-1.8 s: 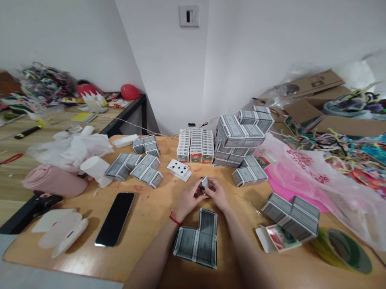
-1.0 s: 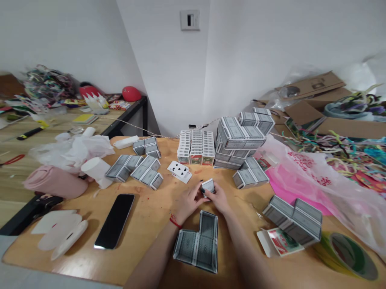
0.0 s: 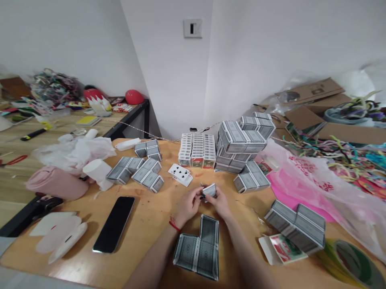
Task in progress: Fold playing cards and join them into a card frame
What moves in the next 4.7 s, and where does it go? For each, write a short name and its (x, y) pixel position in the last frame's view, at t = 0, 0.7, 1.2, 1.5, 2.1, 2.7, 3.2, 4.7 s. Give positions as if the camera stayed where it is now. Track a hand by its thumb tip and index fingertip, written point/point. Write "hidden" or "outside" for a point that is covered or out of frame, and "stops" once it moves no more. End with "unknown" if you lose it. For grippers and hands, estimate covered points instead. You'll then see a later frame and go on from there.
folded gray-backed card piece: (209, 191) (206, 193) (207, 192) (201, 189) (207, 192) (207, 193) (207, 193) (201, 192)
right hand: (205, 196)/(206, 188) (201, 198)/(205, 184) (202, 198)/(207, 183) (207, 193)/(213, 181) (212, 195)/(213, 184) (213, 197)/(214, 185) (214, 198)/(213, 185) (207, 193)/(206, 199)

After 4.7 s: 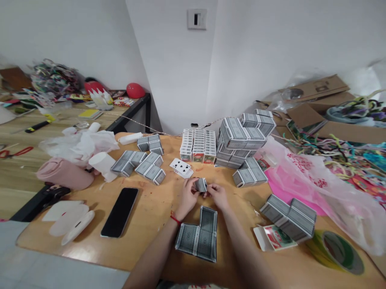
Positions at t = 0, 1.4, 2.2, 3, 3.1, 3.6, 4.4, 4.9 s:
left hand: (197, 192)/(199, 180) (202, 195)/(203, 182) (198, 189)/(202, 187) (200, 189)/(202, 184) (199, 189)/(201, 184) (199, 190)/(201, 187) stops
right hand: (206, 186)/(206, 192) (208, 188)/(207, 181) (207, 190)/(204, 186) (208, 189)/(205, 186) (209, 189)/(206, 186) (208, 188)/(205, 187) (207, 188)/(206, 189) (212, 185)/(211, 186)

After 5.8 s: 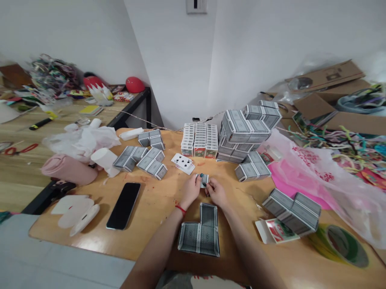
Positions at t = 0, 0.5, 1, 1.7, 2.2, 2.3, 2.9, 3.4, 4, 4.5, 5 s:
folded gray-backed card piece: (204, 180) (206, 181) (202, 174) (203, 174) (204, 172) (204, 172) (206, 172) (208, 169) (208, 170) (209, 170) (212, 169)
black-suit playing card: (182, 162) (182, 162) (182, 162) (182, 162) (182, 162) (182, 162) (182, 162) (182, 162) (182, 161) (187, 165) (202, 174)
left hand: (199, 177)/(200, 181) (203, 178)/(202, 182) (198, 171)/(200, 177) (196, 170)/(199, 176) (201, 172)/(201, 175) (202, 172)/(201, 175) (201, 172)/(201, 168) (196, 172)/(195, 167) (189, 169)/(185, 161) (180, 171)/(180, 163) (197, 180)/(203, 180)
right hand: (206, 185)/(208, 188) (207, 178)/(207, 182) (205, 171)/(203, 177) (210, 171)/(207, 178) (204, 177)/(205, 172) (205, 175)/(205, 172) (211, 173)/(208, 170) (215, 171)/(214, 166) (213, 172)/(211, 170) (211, 173)/(209, 171) (207, 175)/(206, 173)

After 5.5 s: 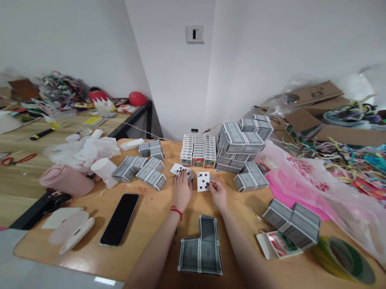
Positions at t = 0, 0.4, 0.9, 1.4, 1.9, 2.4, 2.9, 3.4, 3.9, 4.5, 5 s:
black-suit playing card: (180, 170) (181, 171) (183, 171) (204, 184) (203, 187) stops
left hand: (189, 182)/(188, 171) (186, 182)/(189, 174) (185, 184)/(188, 175) (196, 193)/(204, 190) (196, 191)/(197, 178) (199, 184)/(197, 188) (198, 186)/(199, 187) (198, 186)/(199, 187) stops

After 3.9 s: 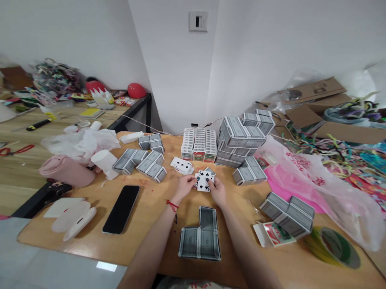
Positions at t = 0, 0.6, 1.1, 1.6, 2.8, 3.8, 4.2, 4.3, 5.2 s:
left hand: (198, 180)/(199, 180) (198, 180)/(199, 180) (198, 182)/(200, 180) (198, 183)/(201, 181) (202, 181)/(201, 182) (200, 179)/(200, 184) (201, 181)/(200, 186) (201, 180)/(200, 186) (199, 172)/(199, 176)

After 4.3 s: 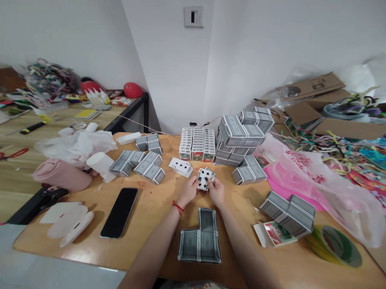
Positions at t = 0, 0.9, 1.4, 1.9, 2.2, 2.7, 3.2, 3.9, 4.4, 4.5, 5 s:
black-suit playing card: (204, 179) (203, 177) (201, 182) (205, 178) (206, 177) (209, 177) (208, 175) stops
left hand: (200, 181)/(199, 186) (197, 173)/(198, 176) (200, 174)/(202, 176) (201, 175)/(203, 176) (202, 176)/(205, 175) (204, 178)/(207, 176) (202, 176)/(205, 175) (204, 177)/(207, 177) (206, 179)/(209, 178) (206, 179)/(210, 178) (205, 178)/(207, 175)
right hand: (208, 179)/(207, 182) (205, 177)/(205, 176) (205, 177)/(204, 178) (210, 175)/(209, 170) (210, 177)/(208, 175) (215, 180)/(211, 174) (213, 176)/(211, 175) (213, 177)/(211, 176) (217, 177)/(214, 177) stops

